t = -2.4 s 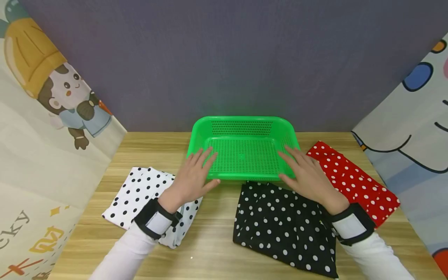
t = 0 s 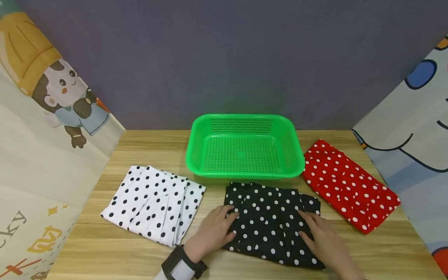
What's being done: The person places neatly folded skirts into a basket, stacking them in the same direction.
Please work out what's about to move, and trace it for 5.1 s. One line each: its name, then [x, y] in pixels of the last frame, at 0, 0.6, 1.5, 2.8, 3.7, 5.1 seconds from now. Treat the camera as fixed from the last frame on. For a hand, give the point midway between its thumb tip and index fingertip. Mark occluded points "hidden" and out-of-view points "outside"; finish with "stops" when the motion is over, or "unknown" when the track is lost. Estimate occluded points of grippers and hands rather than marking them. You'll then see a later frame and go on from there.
black polka dot skirt: [272, 223] [258, 220] [246, 218] [247, 218] [247, 218] [247, 208]
left hand: [239, 225] [227, 226] [215, 227] [211, 211] [214, 210] [209, 206]
right hand: [302, 226] [288, 218] [275, 215] [288, 208] [285, 210] [291, 203]

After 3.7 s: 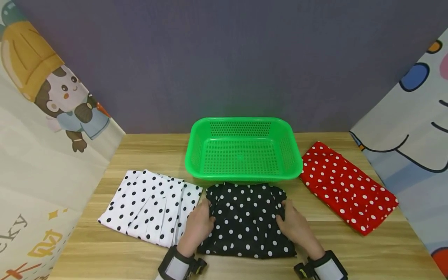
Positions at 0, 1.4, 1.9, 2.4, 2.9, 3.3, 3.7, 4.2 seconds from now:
black polka dot skirt: [246, 219] [245, 210] [245, 199] [245, 184] [246, 170] [245, 163] [244, 154] [243, 146]
left hand: [213, 212] [208, 208] [208, 196] [210, 180] [211, 165] [211, 157] [212, 147] [211, 138]
right hand: [284, 212] [289, 204] [286, 192] [286, 176] [284, 159] [284, 151] [282, 142] [280, 134]

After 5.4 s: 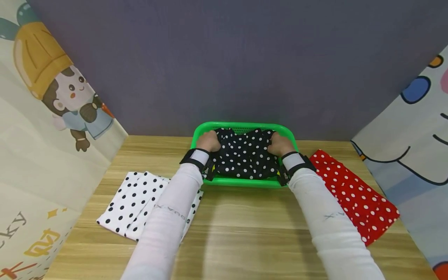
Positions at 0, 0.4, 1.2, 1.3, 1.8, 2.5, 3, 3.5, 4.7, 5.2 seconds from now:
left hand: [217, 142] [218, 145] [219, 149] [218, 149] [216, 151] [213, 158] [208, 170] [193, 190] [149, 195] [145, 204]
right hand: [274, 143] [269, 146] [267, 152] [268, 151] [270, 151] [271, 160] [267, 174] [270, 189] [257, 211] [250, 216]

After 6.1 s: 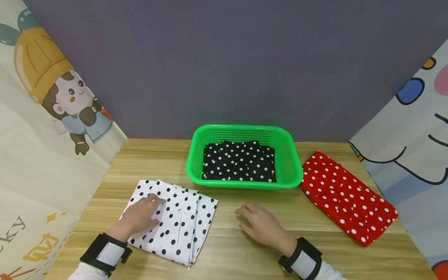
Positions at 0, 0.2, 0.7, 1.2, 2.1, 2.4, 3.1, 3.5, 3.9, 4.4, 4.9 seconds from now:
white polka dot skirt: [169, 220] [175, 222] [189, 227] [199, 229] [216, 231] [225, 231] [240, 229] [244, 227] stops
left hand: [161, 214] [166, 216] [182, 220] [189, 223] [200, 231] [206, 233] [222, 236] [225, 234] [223, 225] [211, 213] [206, 216]
right hand: [239, 221] [236, 221] [223, 228] [227, 231] [249, 231] [256, 230] [271, 227] [273, 225] [274, 218] [281, 210] [283, 214]

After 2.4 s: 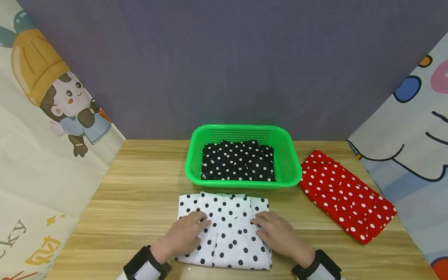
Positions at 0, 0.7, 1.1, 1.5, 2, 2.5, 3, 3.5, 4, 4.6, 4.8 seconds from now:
white polka dot skirt: [224, 231] [239, 229] [242, 227] stops
left hand: [206, 233] [222, 236] [225, 234] [223, 225] [211, 213] [206, 216] [207, 213] [208, 216] [208, 218] stops
right hand: [256, 229] [270, 226] [272, 224] [273, 217] [280, 209] [282, 213] [283, 214] [279, 216] [283, 217] [288, 219] [289, 218]

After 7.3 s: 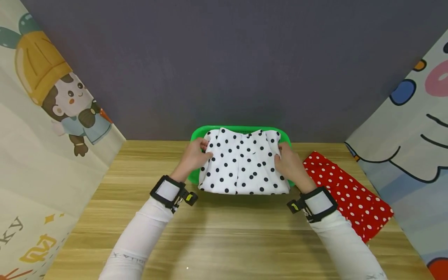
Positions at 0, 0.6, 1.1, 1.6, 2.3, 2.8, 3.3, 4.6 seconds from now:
white polka dot skirt: [243, 162] [243, 152] [241, 152] [240, 156] [240, 161] stops
left hand: [211, 150] [212, 141] [210, 143] [209, 146] [211, 149] [213, 154] [212, 153] [203, 191]
right hand: [281, 151] [279, 140] [275, 139] [272, 143] [269, 152] [270, 153] [266, 152] [324, 180]

